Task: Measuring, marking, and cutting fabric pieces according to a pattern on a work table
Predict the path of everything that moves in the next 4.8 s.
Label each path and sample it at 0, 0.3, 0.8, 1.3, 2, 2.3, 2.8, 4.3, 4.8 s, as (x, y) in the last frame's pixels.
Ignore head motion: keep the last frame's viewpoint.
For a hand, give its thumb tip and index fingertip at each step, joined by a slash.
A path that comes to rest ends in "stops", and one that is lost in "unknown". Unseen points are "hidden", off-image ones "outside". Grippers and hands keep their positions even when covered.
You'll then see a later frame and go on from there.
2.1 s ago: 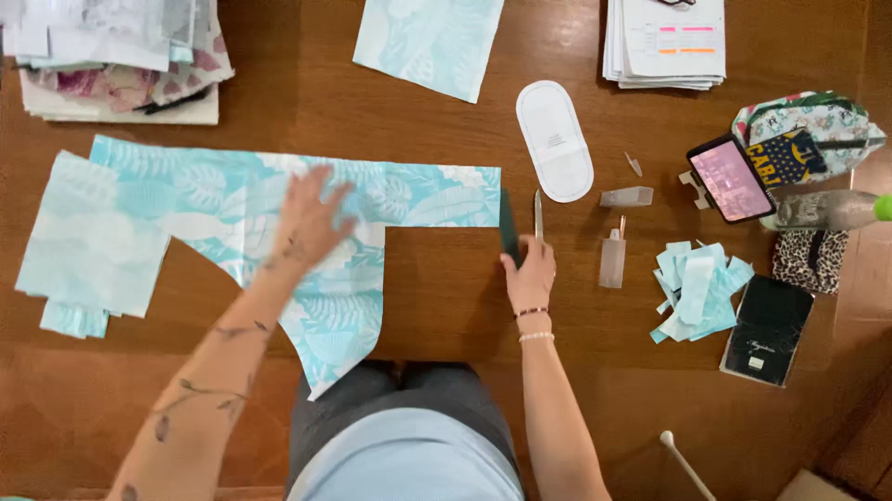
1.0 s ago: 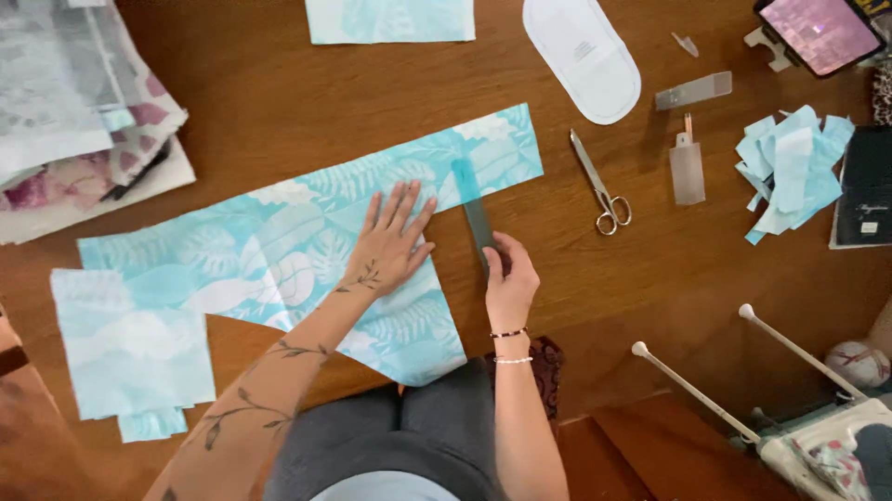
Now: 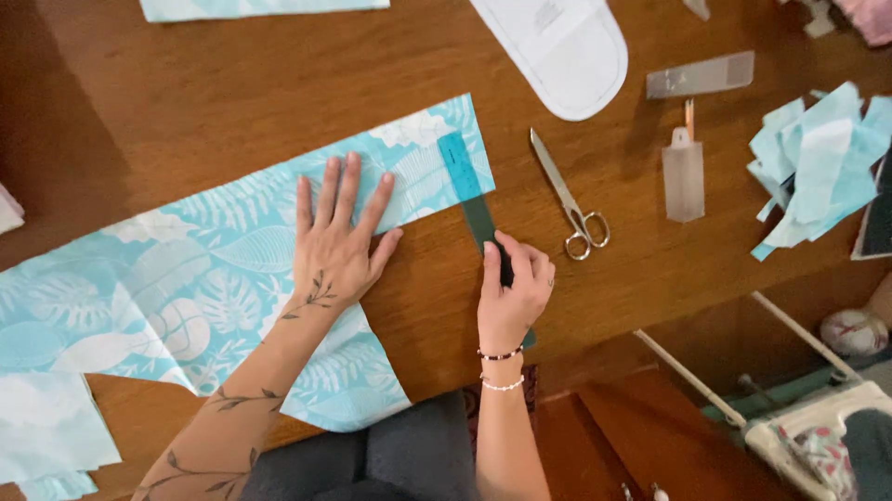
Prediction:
large turquoise leaf-print fabric: (230, 285) (230, 285) (230, 285) (230, 285) (230, 285) (230, 285) (228, 295) (270, 155) (212, 229)
translucent teal ruler: (486, 239) (488, 235) (488, 231) (488, 231) (487, 231) (509, 231) (528, 233) stops
left hand: (402, 228)/(393, 176) (405, 232)/(399, 178) (408, 230)/(401, 175) (419, 224)/(400, 174) (492, 212)/(470, 163) (372, 208)/(351, 165) (203, 268)/(141, 204) outside (142, 374)/(168, 337)
right hand: (492, 243)/(497, 235) (490, 239)/(498, 234) (492, 237)/(500, 233) (490, 238)/(498, 234) (493, 240)/(501, 236) (515, 242)/(521, 240) (415, 146)/(442, 89) unknown

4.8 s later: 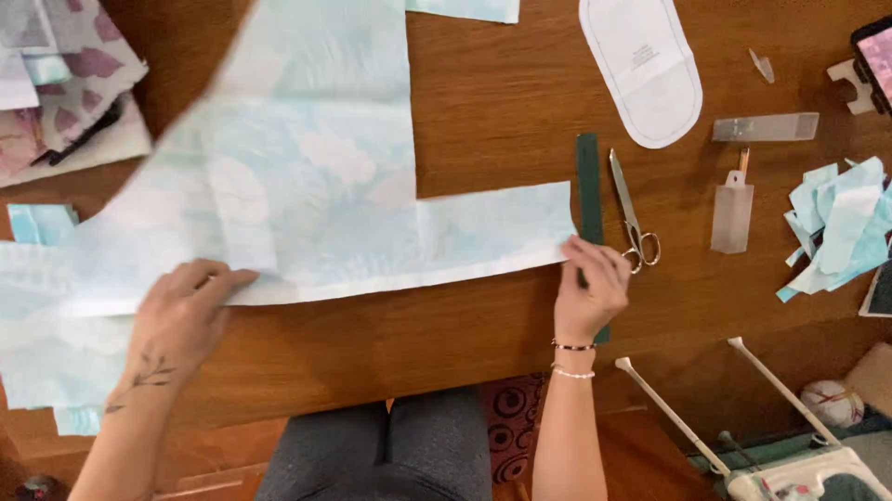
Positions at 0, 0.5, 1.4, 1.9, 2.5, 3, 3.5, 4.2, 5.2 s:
large turquoise leaf-print fabric: (286, 188) (292, 177) (292, 177) (292, 177) (292, 177) (286, 182) (252, 192) (257, 189) (306, 187)
translucent teal ruler: (592, 234) (589, 241) (567, 271) (572, 268) (605, 257) (617, 239) (615, 242) (613, 244) (573, 261)
left hand: (213, 307)/(245, 276) (440, 288)/(449, 258) (477, 237)/(494, 217) (487, 324)/(488, 319) (496, 248)/(522, 216) (400, 194)/(389, 178) (316, 222)/(334, 195) (330, 227)/(347, 202) (558, 258)/(568, 233)
right hand: (571, 246)/(568, 244) (568, 283)/(595, 279) (567, 310)/(584, 298) (632, 276)/(641, 272) (586, 259)/(617, 248) (605, 245)/(627, 238) (609, 238)/(625, 232) (603, 247)/(625, 239) (562, 261)/(582, 251)

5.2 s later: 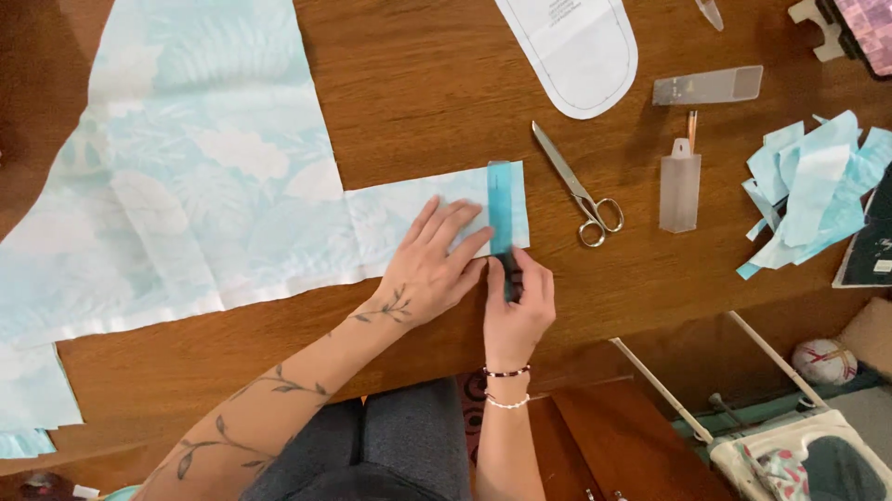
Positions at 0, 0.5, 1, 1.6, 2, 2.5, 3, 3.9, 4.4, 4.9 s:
large turquoise leaf-print fabric: (209, 181) (209, 181) (209, 181) (209, 181) (209, 181) (209, 181) (209, 181) (238, 210) (260, 248) (269, 240)
translucent teal ruler: (503, 257) (497, 261) (501, 260) (502, 263) (516, 266) (522, 262) (517, 316) (575, 324) (597, 274) (461, 307)
left hand: (483, 257)/(491, 229) (498, 243)/(502, 208) (503, 245)/(505, 208) (338, 305)/(326, 259) (293, 347)/(283, 302) (301, 339)/(282, 302) (283, 336)/(272, 309) (409, 298)/(426, 277) (414, 374)/(447, 340) (465, 381)/(467, 357)
right hand: (493, 258)/(514, 246) (561, 242)/(571, 238) (619, 195)/(622, 187) (479, 261)/(486, 225) (500, 279)/(499, 239) (511, 278)/(498, 256) (510, 288)/(496, 274) (561, 303)/(580, 271) (590, 280)/(596, 261) (459, 301)/(439, 291)

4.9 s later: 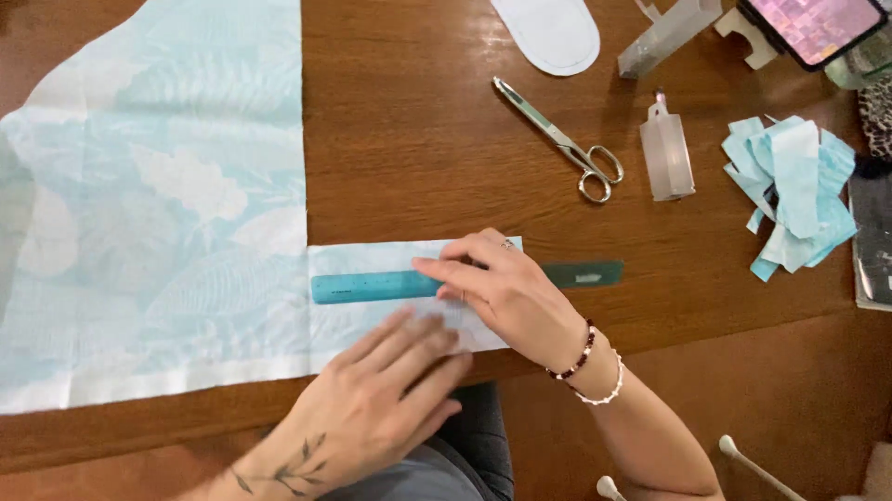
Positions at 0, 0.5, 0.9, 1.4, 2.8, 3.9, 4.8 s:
translucent teal ruler: (453, 281) (473, 271) (491, 263) (513, 259) (532, 247) (534, 246) (554, 244)
orange ballpoint pen: (661, 102) (661, 102) (669, 135) (716, 106) (605, 113) (595, 117) (487, 209)
left hand: (463, 401)/(465, 357) (488, 402)/(449, 289) (503, 389)/(462, 277) (519, 393)/(486, 271) (536, 360)/(492, 263) (533, 360)/(490, 264) (519, 370)/(483, 274)
right hand: (448, 285)/(421, 264) (703, 129)/(700, 112) (674, 145)/(671, 128) (711, 117)/(712, 102) (585, 108)/(587, 108) (573, 114)/(577, 114) (423, 231)/(427, 232)

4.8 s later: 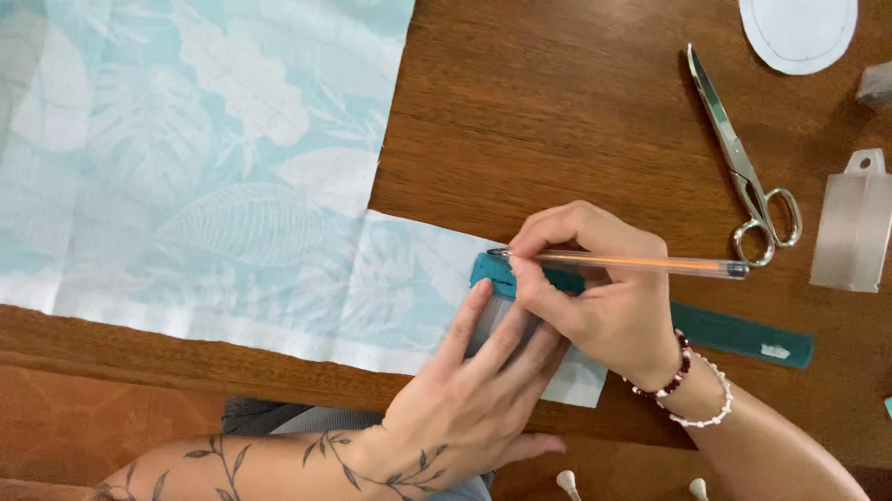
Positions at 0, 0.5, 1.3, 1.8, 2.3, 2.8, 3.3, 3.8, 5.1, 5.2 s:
translucent teal ruler: (677, 321) (676, 322) (673, 347) (634, 390) (632, 398) (636, 396) (638, 399) (641, 399) (630, 405) (631, 409)
orange ballpoint pen: (620, 262) (612, 264) (734, 410) (683, 483) (679, 490) (693, 479) (695, 481) outside (579, 362) (580, 369)
left hand: (565, 448)/(567, 323) (564, 450)/(567, 322) (591, 471)/(609, 359) outside/(580, 414) outside/(564, 415) outside/(558, 411) (543, 495)/(558, 409) (531, 475)/(556, 407) (485, 454)/(523, 412) (485, 457)/(524, 413)
right hand: (516, 256)/(521, 260) (515, 258)/(515, 265) (758, 383)/(727, 356) (686, 428)/(695, 419) (687, 445)/(687, 430) (684, 448)/(690, 423) (686, 452)/(693, 425) (746, 478)/(727, 462) (485, 351)/(482, 359) (488, 350)/(487, 359)

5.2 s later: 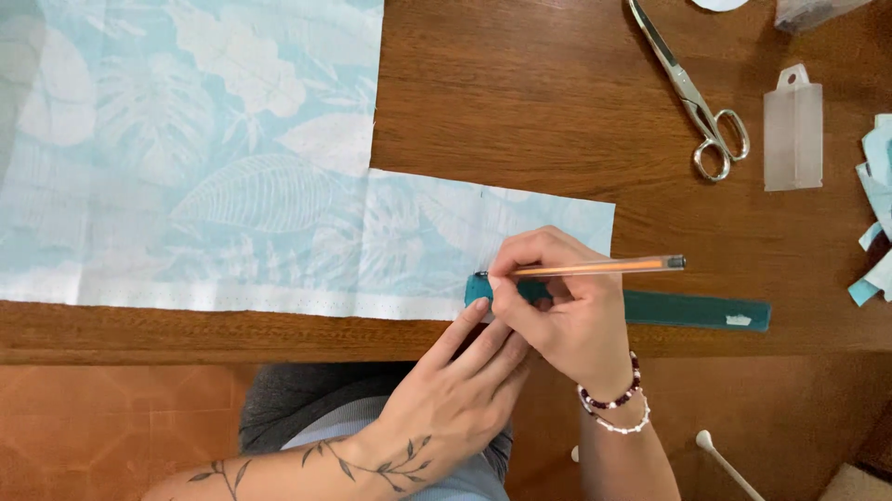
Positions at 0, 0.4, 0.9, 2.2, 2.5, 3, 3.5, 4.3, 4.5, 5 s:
translucent teal ruler: (634, 308) (560, 317) (435, 331) (447, 354) (460, 325) (464, 323) stops
orange ballpoint pen: (585, 267) (622, 334) (608, 324) (609, 324) (613, 315) stops
left hand: (512, 380)/(540, 335) (531, 420)/(544, 311) (466, 297)/(436, 267) (457, 350)/(487, 242) (464, 346)/(489, 229) (470, 346)/(491, 222) (469, 346)/(488, 221) (472, 350)/(490, 226) (474, 349)/(490, 227) (471, 341)/(490, 227)
right hand: (502, 269)/(502, 277) (603, 276)/(564, 262) (576, 303)/(571, 257) (590, 285)/(588, 251) (593, 281)/(588, 243) stops

